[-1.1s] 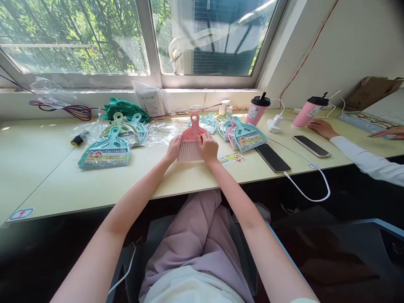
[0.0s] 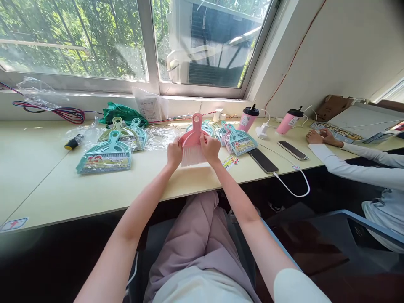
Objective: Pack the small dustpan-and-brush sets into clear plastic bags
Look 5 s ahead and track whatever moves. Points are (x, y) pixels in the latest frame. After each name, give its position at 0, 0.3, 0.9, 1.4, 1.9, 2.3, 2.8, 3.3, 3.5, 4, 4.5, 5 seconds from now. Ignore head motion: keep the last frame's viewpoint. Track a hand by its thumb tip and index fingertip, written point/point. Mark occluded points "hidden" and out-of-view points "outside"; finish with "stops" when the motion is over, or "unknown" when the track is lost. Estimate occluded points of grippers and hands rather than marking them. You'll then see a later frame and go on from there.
pink dustpan: (193, 141) (174, 129) (195, 160) (197, 153) (190, 145) (191, 144) (191, 145) (191, 142) (193, 143) stops
pink hand brush: (194, 145) (207, 153) (226, 165) (226, 163) (198, 147) (190, 145) stops
colorful label card: (230, 162) (230, 162) (230, 162) (230, 162) (230, 162) (230, 162) (230, 162) (230, 162) (230, 162) (230, 162) (228, 167) (214, 178)
left hand: (182, 142)/(186, 145) (161, 132)/(165, 136) (184, 143)/(182, 151) (183, 145)/(185, 148) (182, 140)/(182, 134) (187, 141)/(187, 138) (187, 142)/(187, 139) (182, 141)/(185, 136) (183, 141)/(186, 136) (182, 140)/(185, 135) (189, 144)/(188, 138) unknown

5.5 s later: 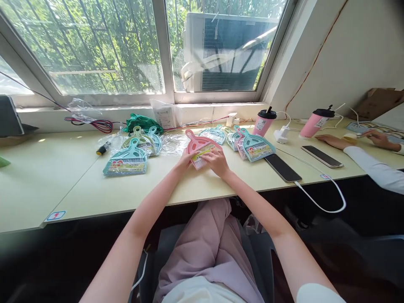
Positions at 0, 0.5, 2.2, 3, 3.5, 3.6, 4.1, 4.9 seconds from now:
pink dustpan: (202, 149) (198, 141) (203, 149) (192, 140) (196, 142) (196, 142) (205, 139) (201, 149)
pink hand brush: (201, 147) (196, 140) (202, 147) (191, 139) (195, 141) (195, 141) (203, 137) (200, 148)
colorful label card: (205, 156) (203, 147) (207, 154) (199, 146) (201, 149) (202, 149) (209, 144) (211, 152)
left hand: (202, 149)/(200, 141) (197, 148)/(191, 138) (199, 147)/(200, 141) (193, 149)/(186, 135) (196, 152)/(188, 137) (196, 153)/(188, 137) (189, 145)/(180, 138) (174, 147)/(176, 147)
right hand: (205, 157)/(199, 157) (210, 144)/(211, 145) unknown

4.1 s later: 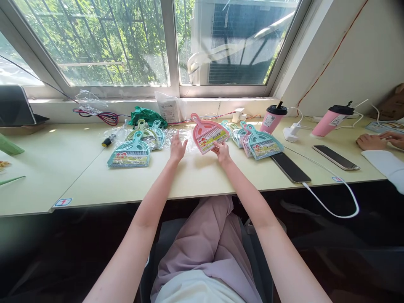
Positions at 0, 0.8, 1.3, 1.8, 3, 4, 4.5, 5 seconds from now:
pink dustpan: (208, 135) (204, 145) (201, 141) (203, 136) (197, 138) (208, 132) (214, 128) (210, 130)
pink hand brush: (207, 133) (203, 144) (200, 140) (202, 135) (196, 137) (207, 131) (213, 127) (209, 129)
colorful label card: (213, 141) (213, 148) (208, 145) (209, 142) (205, 145) (213, 141) (217, 137) (214, 137)
clear plastic bag: (178, 137) (174, 137) (187, 125) (192, 126) (199, 137) (218, 135) (224, 130) (219, 131)
left hand: (192, 140)/(184, 133) (177, 142)/(179, 143) (181, 135)/(184, 135) (189, 131)/(185, 127) (177, 129)/(197, 130) (206, 147)/(198, 131) (205, 141)/(203, 135) (205, 141)/(207, 140)
right hand: (212, 142)/(216, 139) (214, 149)/(214, 144) (209, 147)/(210, 143) (208, 142)/(212, 140) (204, 145)/(207, 140) (212, 141)/(217, 138) (217, 137)/(224, 133) (214, 139)/(221, 137)

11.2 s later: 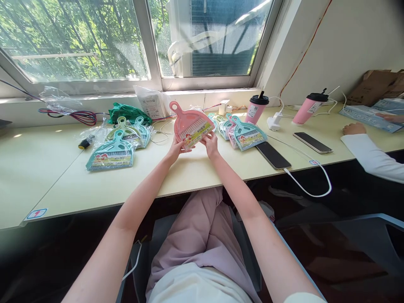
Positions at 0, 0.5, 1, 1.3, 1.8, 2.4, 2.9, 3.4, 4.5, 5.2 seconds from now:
pink dustpan: (192, 126) (192, 124) (192, 126) (181, 124) (193, 134) (198, 131) (197, 132) (200, 136) (198, 130) (200, 132)
pink hand brush: (191, 125) (191, 123) (191, 125) (180, 123) (192, 133) (197, 130) (197, 131) (199, 135) (198, 129) (199, 132)
colorful label card: (196, 134) (197, 132) (196, 134) (185, 130) (195, 141) (203, 138) (201, 139) (203, 144) stops
clear plastic bag: (193, 128) (193, 126) (192, 128) (182, 127) (192, 137) (199, 133) (198, 134) (201, 138) (198, 132) (199, 135)
left hand: (189, 143)/(184, 133) (190, 141)/(184, 133) (189, 143)/(184, 135) (178, 140)/(177, 131) (184, 147)/(186, 140) (190, 145)/(193, 141) (192, 146)/(195, 140) (195, 149)/(194, 139) (192, 140)/(186, 138) (196, 138)/(190, 136)
right hand: (201, 133)/(205, 132) (203, 134)/(205, 132) (202, 135)/(204, 133) (212, 133)/(209, 128) (214, 139)/(215, 140) (216, 125)/(216, 130) (216, 127)/(216, 127) (211, 136)/(213, 137) (211, 133)/(210, 134) (207, 135)/(208, 135)

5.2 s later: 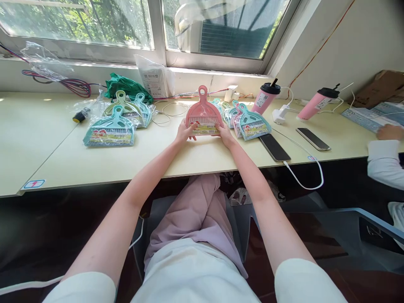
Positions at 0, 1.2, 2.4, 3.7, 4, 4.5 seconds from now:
pink dustpan: (204, 117) (174, 102) (165, 104) stops
pink hand brush: (204, 116) (173, 101) (165, 103) stops
colorful label card: (205, 128) (177, 105) (169, 107) stops
clear plastic bag: (204, 120) (175, 102) (165, 105) stops
teal dustpan-and-brush set: (225, 101) (225, 101) (210, 100) (201, 117) (178, 114) (193, 111)
left hand: (200, 123)/(194, 120) (162, 99)/(160, 101) (169, 118)/(171, 113) (194, 122)/(188, 125) (167, 113)/(167, 112) (176, 111)/(176, 112)
right hand: (212, 120)/(212, 121) (215, 117)/(213, 119) (193, 117)/(197, 108) (197, 139)/(192, 135) (187, 135)/(183, 137) (193, 123)/(195, 127)

